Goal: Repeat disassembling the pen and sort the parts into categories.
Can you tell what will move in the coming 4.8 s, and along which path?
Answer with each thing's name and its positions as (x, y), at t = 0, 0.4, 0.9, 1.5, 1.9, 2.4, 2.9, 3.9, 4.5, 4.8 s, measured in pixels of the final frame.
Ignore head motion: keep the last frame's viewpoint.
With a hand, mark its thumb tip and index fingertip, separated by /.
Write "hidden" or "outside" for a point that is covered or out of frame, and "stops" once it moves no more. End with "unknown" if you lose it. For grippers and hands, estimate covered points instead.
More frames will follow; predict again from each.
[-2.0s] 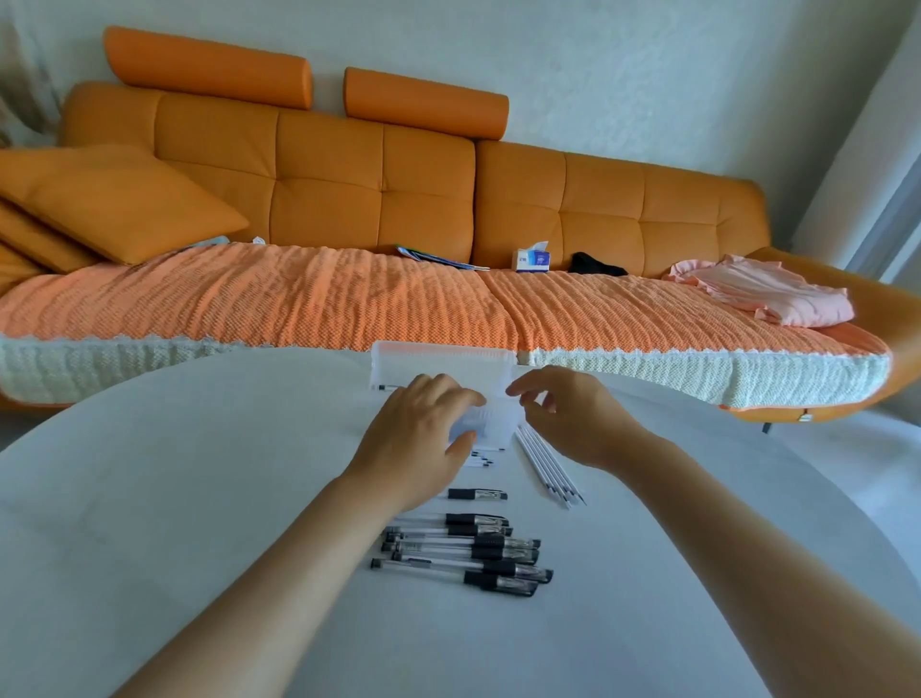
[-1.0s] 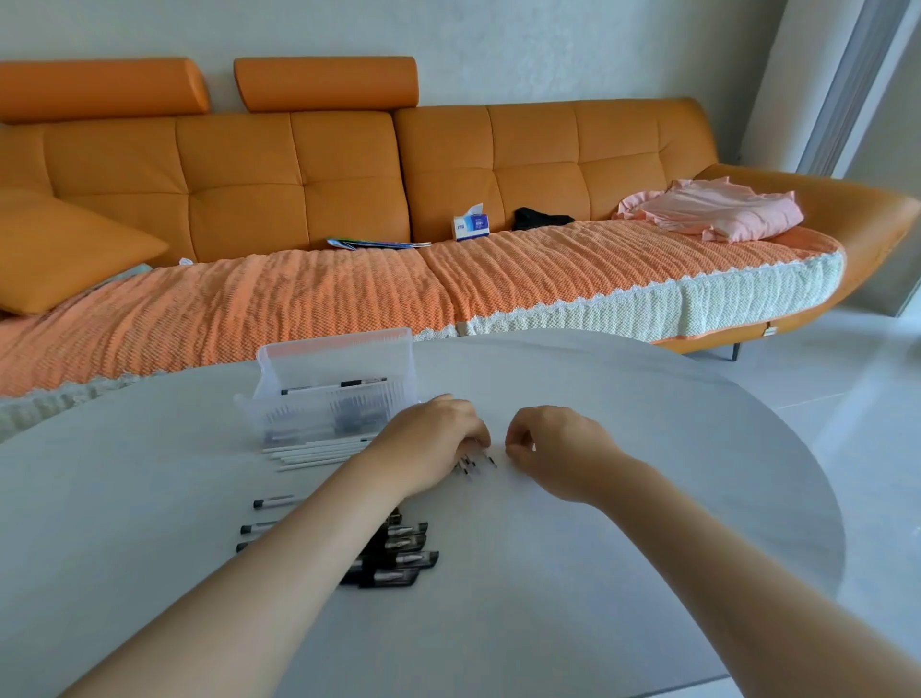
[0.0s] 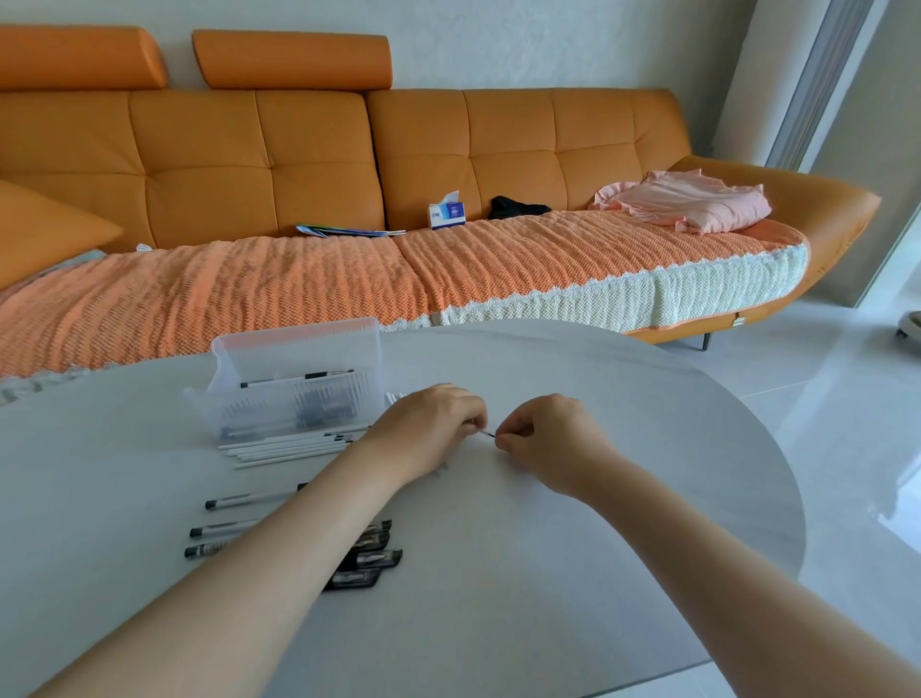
clear gel pen with black grip: (262, 496) (262, 496) (262, 496) (262, 496) (254, 496) (235, 478) (242, 476) (185, 482) (225, 481) (258, 484)
clear pen cap with black clip: (350, 478) (350, 478) (350, 478) (350, 478) (342, 476) (337, 463) (330, 471) (315, 487) (308, 498) (308, 498)
left hand: (472, 422)/(475, 430) (476, 422)/(480, 427) (452, 429)/(465, 424) (315, 460)/(326, 451) (298, 481)/(308, 469) (297, 469)/(297, 456) (301, 467)/(306, 466) (250, 466)/(250, 465) (290, 472)/(287, 459) (291, 465)/(301, 467)
right hand: (506, 434)/(500, 442) (498, 418)/(510, 434) (469, 431)/(476, 435) (362, 442)/(351, 440) (326, 473)/(327, 469) (315, 466)/(324, 475) (313, 457)/(331, 476) (327, 485)/(312, 446) (320, 457)/(322, 463) (325, 464)/(324, 464)

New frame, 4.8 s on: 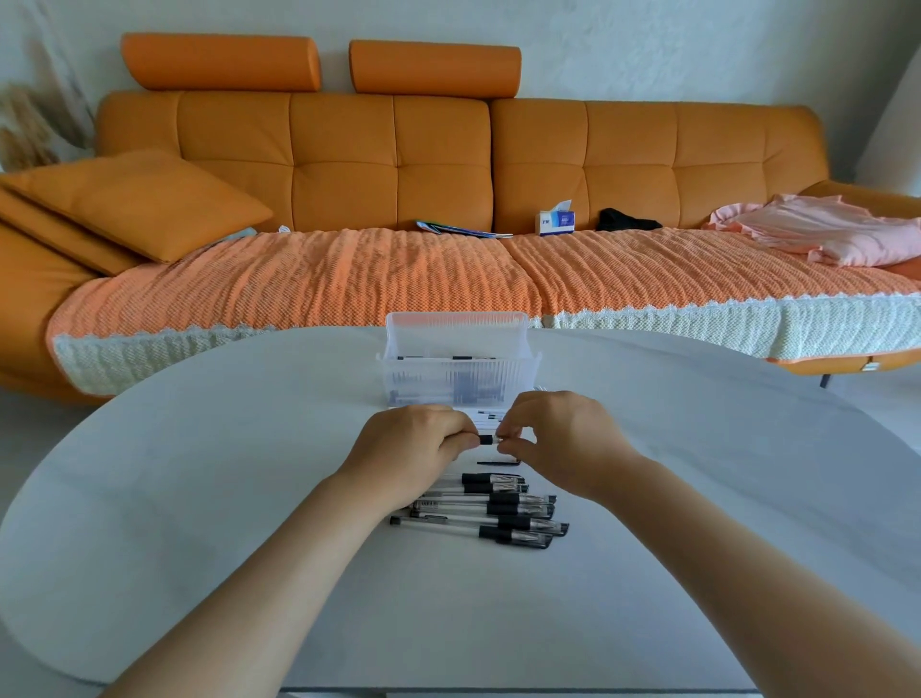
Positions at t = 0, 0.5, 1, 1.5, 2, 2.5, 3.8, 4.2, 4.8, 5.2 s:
clear gel pen with black grip: (481, 439) (487, 440) (483, 440) (482, 437) (455, 430) (446, 421) (610, 430) (622, 436) (608, 422) (492, 434)
thin white ink refill: hidden hidden hidden hidden (492, 431) (495, 421) (595, 411) (608, 434) hidden hidden
left hand: (475, 431)/(476, 435) (481, 434)/(480, 438) (491, 438)/(485, 432) (491, 438)/(483, 438) (476, 438)/(458, 426) (462, 422)/(462, 412) (581, 432)/(582, 424) (591, 437)/(598, 419) (567, 424)/(578, 412) (483, 434)/(480, 438)
right hand: (498, 436)/(494, 436) (505, 443)/(505, 436) (504, 442)/(508, 437) (497, 443)/(495, 438) (514, 430)/(512, 434) (524, 419)/(522, 427) (624, 429)/(623, 440) (622, 430)/(610, 434) (611, 438)/(590, 418) (531, 443)/(516, 435)

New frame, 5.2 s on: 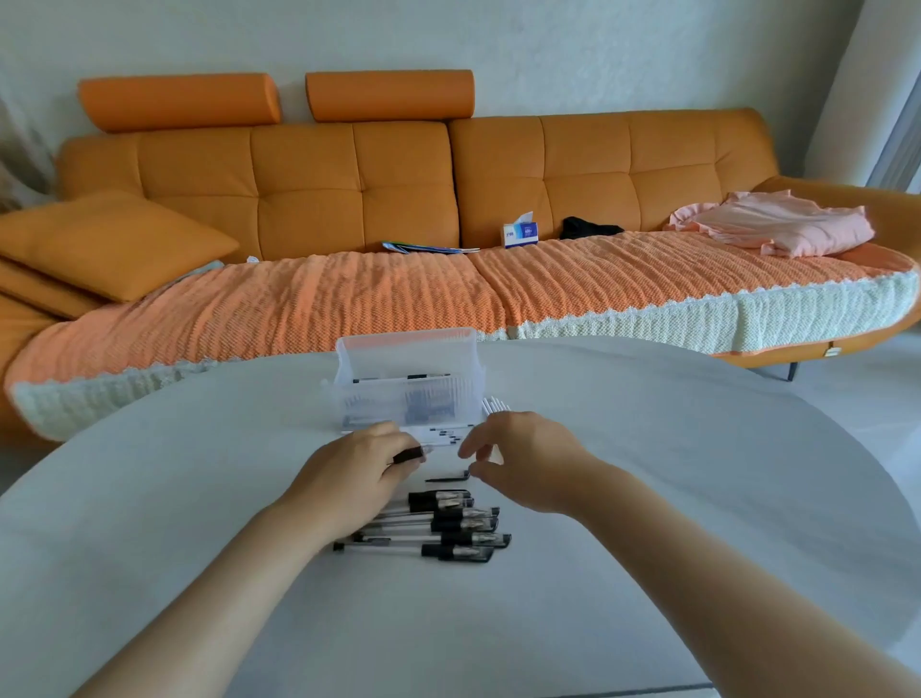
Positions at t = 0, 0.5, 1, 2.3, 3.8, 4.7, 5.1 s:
clear gel pen with black grip: (404, 455) (385, 480) (386, 453) (369, 437) (391, 464) (433, 451) (474, 451)
white refill with dark tip: hidden hidden (421, 445) (426, 425) (420, 460) hidden hidden
left hand: (423, 452)/(423, 456) (406, 484)/(404, 479) (379, 452)/(405, 434) (391, 429)/(391, 435) (425, 463)/(419, 450) (456, 453)/(455, 455) (502, 450)/(501, 455)
right hand: (471, 458)/(458, 451) (440, 473)/(436, 476) (443, 434)/(431, 434) (477, 412)/(459, 423) (434, 457)/(433, 462) (472, 448)/(475, 469) (519, 450)/(522, 467)

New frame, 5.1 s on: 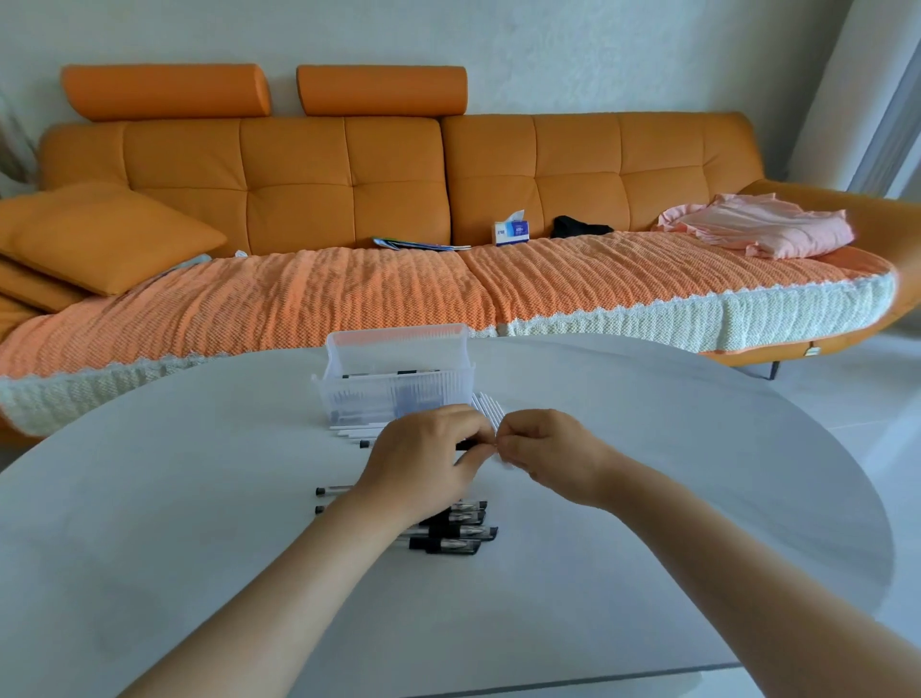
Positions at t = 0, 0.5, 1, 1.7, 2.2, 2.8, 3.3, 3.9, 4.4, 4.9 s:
clear gel pen with black grip: (463, 445) (490, 438) (488, 438) (460, 430) (476, 445) (459, 441) (435, 434) (432, 446) stops
white refill with dark tip: hidden hidden hidden hidden (499, 446) (482, 441) (460, 433) hidden hidden hidden
left hand: (491, 444)/(490, 449) (510, 438)/(510, 443) (514, 440)/(514, 442) (495, 425)/(492, 429) (501, 444)/(503, 441) (480, 440)/(487, 437) (458, 435)/(460, 429) (454, 448)/(456, 446) (453, 445)/(455, 465) (451, 453)/(455, 445)
right hand: (508, 445)/(511, 461) (529, 440)/(542, 451) (525, 437)/(542, 454) (553, 429)/(566, 451) (554, 462)/(541, 456) (525, 434)/(527, 434) (474, 435)/(479, 431) (462, 446)/(466, 447) (459, 446)/(468, 448) (460, 442)/(467, 463)

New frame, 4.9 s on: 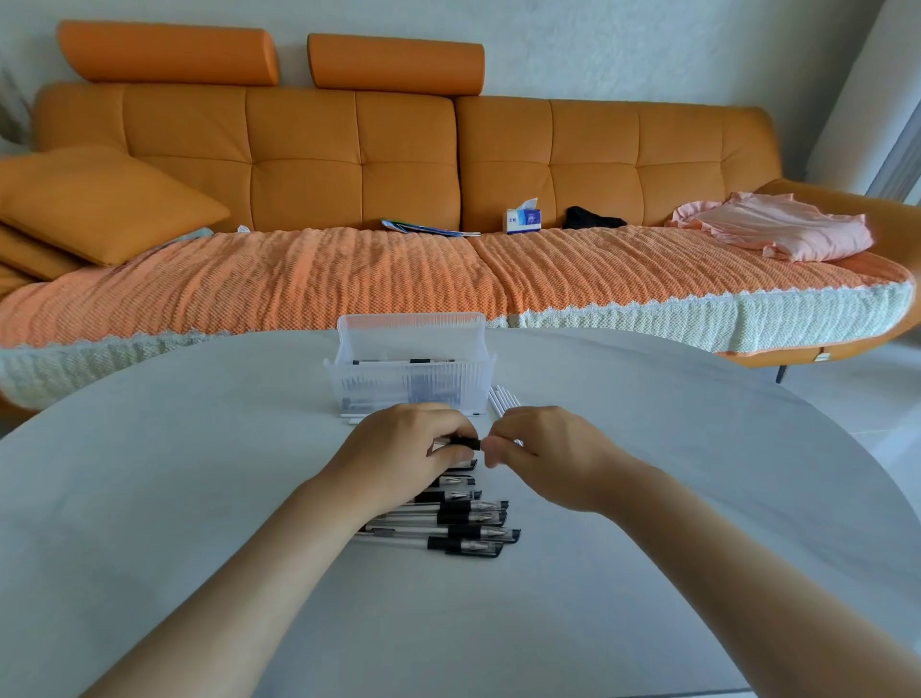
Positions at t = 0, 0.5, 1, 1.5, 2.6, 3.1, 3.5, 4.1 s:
clear gel pen with black grip: (452, 440) (447, 438) (449, 427) (419, 418) (429, 432) (421, 420) (426, 408) (408, 362)
clear pen cap with black clip: (463, 466) (463, 466) (463, 466) (463, 466) (464, 432) (449, 425) (439, 390) (428, 354)
left hand: (473, 449)/(477, 441) (469, 448)/(471, 440) (464, 436)/(470, 428) (433, 421)/(438, 417) (428, 431)/(438, 431) (428, 421)/(430, 410) (416, 410)/(405, 383) (373, 403)/(361, 342)
right hand: (483, 438)/(489, 461) (480, 446)/(489, 448) (487, 427)/(489, 442) (461, 444)/(456, 443) (453, 426)/(457, 430) (456, 415)/(448, 439) (448, 409)/(420, 403) (439, 341)/(406, 359)

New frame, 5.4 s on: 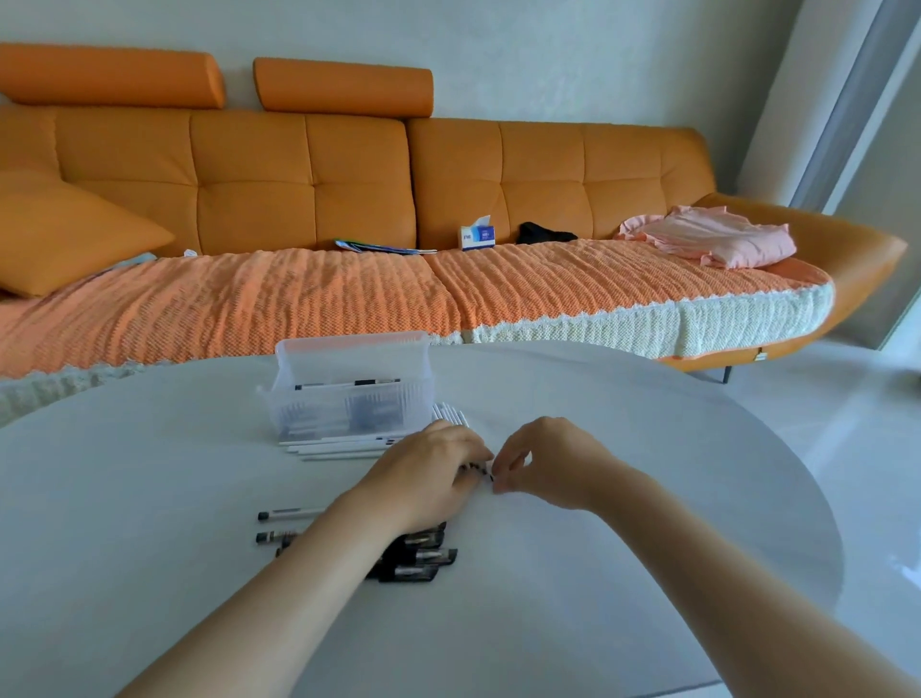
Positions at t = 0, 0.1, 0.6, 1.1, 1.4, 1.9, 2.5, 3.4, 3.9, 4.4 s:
white pen refill: hidden hidden hidden (515, 462) (526, 443) (483, 462) (483, 473) (483, 466) (495, 468) (510, 420)
left hand: (474, 462)/(497, 453) (477, 463)/(499, 457) (493, 448)/(507, 450) (504, 445)/(512, 455) (504, 432)/(512, 439) (463, 458)/(465, 462) (469, 467)/(463, 472) (468, 462)/(468, 464) (484, 460)/(484, 466) (467, 450)/(471, 430)
right hand: (493, 485)/(493, 476) (494, 482)/(492, 477) (533, 459)/(518, 464) (561, 451)/(531, 459) (566, 467)/(540, 476) (527, 541)/(522, 528) (503, 473)/(503, 478) (498, 466)/(498, 477) (503, 465)/(501, 472) (550, 442)/(535, 452)

